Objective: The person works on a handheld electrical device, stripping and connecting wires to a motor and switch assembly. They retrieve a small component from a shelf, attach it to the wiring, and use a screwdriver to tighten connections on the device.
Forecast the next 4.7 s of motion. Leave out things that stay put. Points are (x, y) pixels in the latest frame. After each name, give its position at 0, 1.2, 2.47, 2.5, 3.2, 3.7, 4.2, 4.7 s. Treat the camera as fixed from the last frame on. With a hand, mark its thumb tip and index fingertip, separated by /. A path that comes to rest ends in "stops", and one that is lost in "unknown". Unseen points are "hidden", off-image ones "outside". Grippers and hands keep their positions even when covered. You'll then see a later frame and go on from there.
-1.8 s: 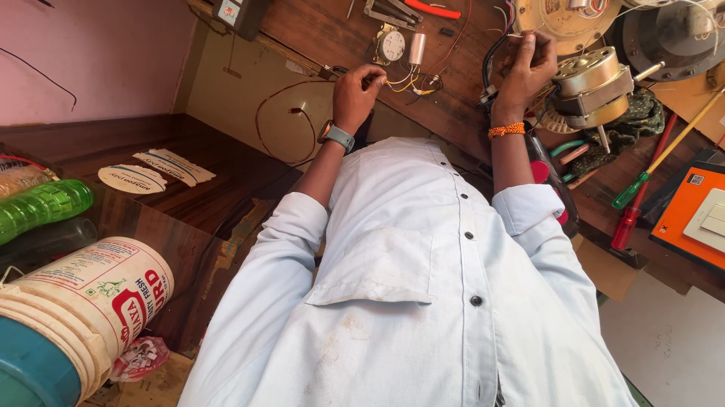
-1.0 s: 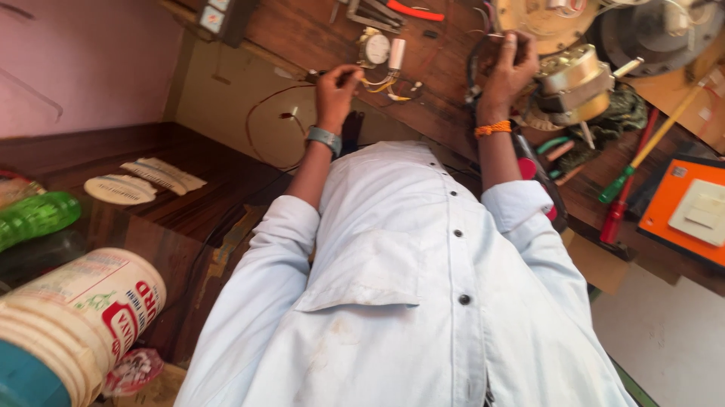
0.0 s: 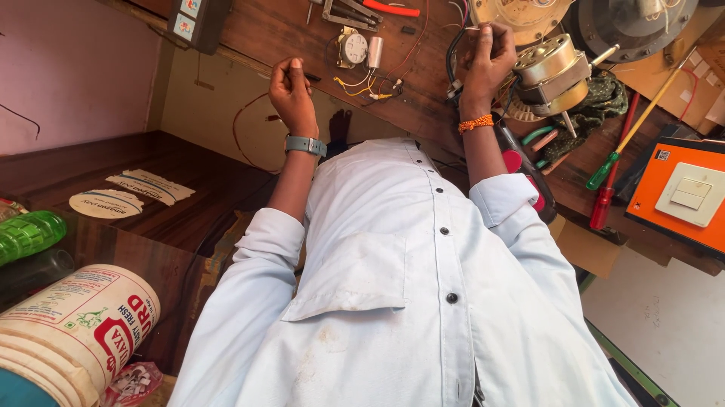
black sleeved cable with coloured wire ends: (451, 52) (448, 44) (409, 46) (409, 46) (416, 50) (430, 60) (440, 71) (441, 76)
left hand: (295, 50)/(303, 52) (409, 41)/(410, 45) (414, 41)/(409, 37) (413, 40)/(409, 37) (417, 27)/(425, 24) (405, 23)/(406, 23) (393, 30)/(394, 27) (450, 41)/(448, 26)
right hand: (493, 1)/(482, 7) outside/(476, 1) (447, 2)/(439, 5) (447, 1)/(439, 4) (454, 2)/(447, 4) (468, 14)/(459, 19) (475, 25)/(466, 29) (472, 30)/(465, 31)

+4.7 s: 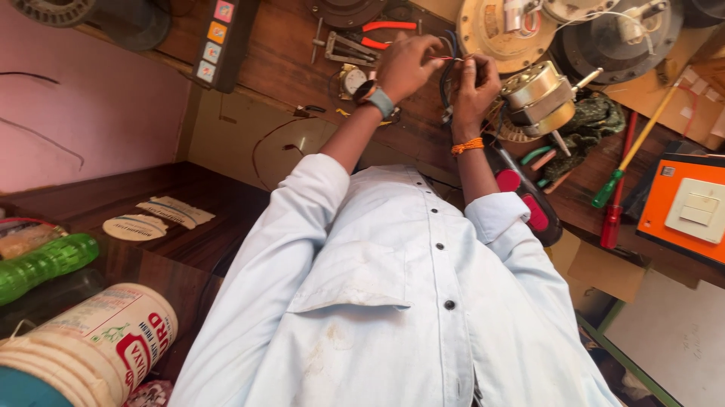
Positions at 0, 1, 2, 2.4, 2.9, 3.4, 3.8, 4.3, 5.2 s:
black sleeved cable with coloured wire ends: (445, 79) (437, 72) (454, 79) (470, 68) stops
left hand: (453, 53)/(450, 40) (396, 53)/(400, 53) (365, 86)/(371, 85) (396, 108)/(402, 110) (421, 108)/(426, 112) (406, 99)/(411, 103) (408, 94)/(412, 98) (435, 123)/(436, 118) (438, 75)/(439, 73)
right hand: (471, 41)/(465, 43) (462, 38)/(456, 39) (468, 60)/(463, 53) (496, 164)/(492, 158) (555, 239)/(556, 232) (559, 239)/(556, 233) (599, 170)/(588, 166) (577, 175)/(568, 173) (503, 153)/(496, 148)

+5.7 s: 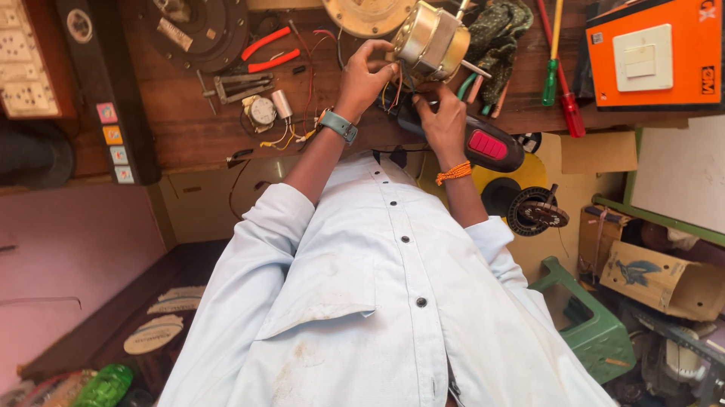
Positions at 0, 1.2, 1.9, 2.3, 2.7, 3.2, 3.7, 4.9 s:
yellow and red motor lead wires: (392, 90) (390, 67) (392, 73) (393, 76) (391, 72) (389, 68) (392, 80) (402, 61)
left hand: (396, 65)/(393, 45) (375, 66)/(374, 38) (407, 75)/(400, 45) (420, 56)/(410, 40) (409, 62)/(406, 54) (381, 77)/(380, 84) (386, 102)/(383, 103) (370, 50)/(376, 63)
right hand: (418, 97)/(421, 86) (461, 86)/(458, 89) (452, 83)/(450, 85) (450, 75)/(447, 76) (446, 77)/(444, 82) (444, 80)/(440, 82) (459, 78)/(453, 86) (438, 104)/(430, 102)

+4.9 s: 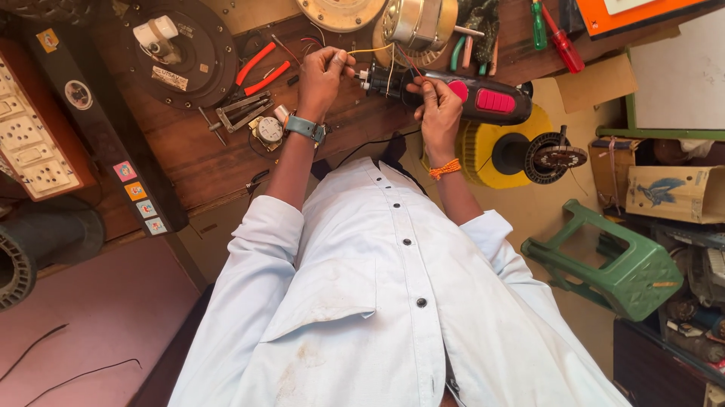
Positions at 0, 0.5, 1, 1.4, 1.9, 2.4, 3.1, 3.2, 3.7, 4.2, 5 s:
yellow and red motor lead wires: (379, 51) (374, 55) (375, 72) (363, 60) hidden hidden hidden hidden hidden hidden hidden
left hand: (344, 48)/(354, 60) (335, 45)/(339, 53) (296, 50)/(300, 59) (294, 88)/(297, 96) (416, 117)/(415, 118) (628, 212)/(631, 199) outside outside outside outside outside
right hand: (425, 82)/(416, 83) (421, 88)/(412, 96) (407, 97)/(399, 108) (405, 115)/(406, 102) (470, 159)/(493, 140) (619, 346)/(622, 339) outside outside outside outside outside

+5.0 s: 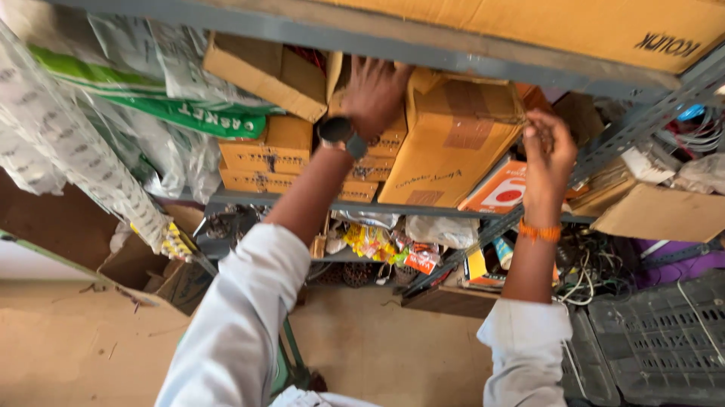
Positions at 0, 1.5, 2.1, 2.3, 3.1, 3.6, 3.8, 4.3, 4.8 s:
small brown cardboard box: (459, 88) (410, 231) (404, 243) (396, 241) (393, 249) (377, 230) (368, 229) (436, 157) (492, 102)
small black capacitor with leads: hidden hidden hidden hidden hidden (447, 249) (544, 310) (582, 373) (488, 344)
left hand: (382, 90)/(421, 43) (357, 226)/(353, 232) (341, 231)/(337, 236) (327, 228)/(321, 233) (329, 249)/(327, 249) (313, 248)/(303, 231) (306, 244)/(288, 220) (362, 160)/(365, 152) (409, 107)/(429, 68)
right hand: (526, 125)/(530, 115) (412, 282)/(406, 259) (432, 282)/(439, 259) (429, 271)/(428, 249) (409, 245)/(416, 239) (478, 257)/(487, 254) (595, 325)/(594, 319) (621, 405)/(620, 399) (514, 366)/(514, 365)

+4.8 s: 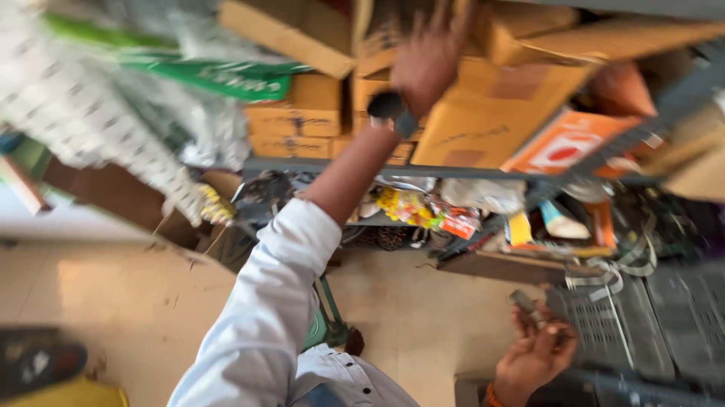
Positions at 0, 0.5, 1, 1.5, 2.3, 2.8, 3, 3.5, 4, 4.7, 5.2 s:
small black capacitor with leads: (524, 303) (304, 290) outside outside outside outside outside outside outside hidden hidden
left hand: (444, 47)/outside (314, 317)/(302, 269) outside outside outside outside outside outside outside outside outside
right hand: (552, 325)/(553, 324) (326, 265)/(321, 260) outside outside outside outside outside outside outside outside outside

